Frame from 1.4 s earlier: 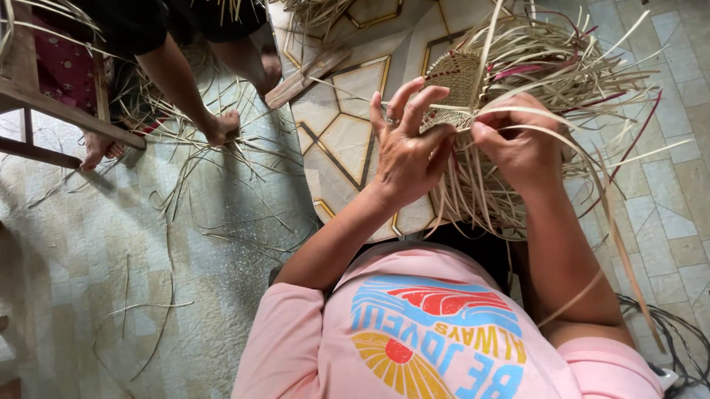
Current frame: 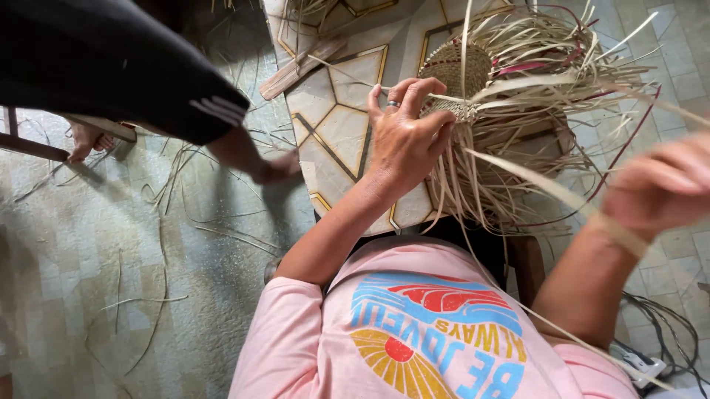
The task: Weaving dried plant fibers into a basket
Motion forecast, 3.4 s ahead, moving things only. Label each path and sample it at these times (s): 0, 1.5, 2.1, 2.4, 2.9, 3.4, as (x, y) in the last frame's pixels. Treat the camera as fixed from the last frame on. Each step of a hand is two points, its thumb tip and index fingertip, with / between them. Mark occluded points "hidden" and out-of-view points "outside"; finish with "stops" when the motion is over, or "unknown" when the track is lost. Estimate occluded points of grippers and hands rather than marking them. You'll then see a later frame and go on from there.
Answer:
long dried fiber strip: (555, 191) (503, 205) (526, 206) (544, 185) (534, 170) (559, 177)
left hand: (451, 123)/(448, 126) (468, 139)/(464, 132) (462, 133)/(465, 123) (462, 125)/(462, 117) (464, 132)/(465, 127) (460, 147)/(464, 137)
right hand: outside (469, 112)/(472, 108) (456, 167)/(462, 159) (477, 141)/(484, 135) (457, 145)/(466, 140) (488, 162)/(494, 150)

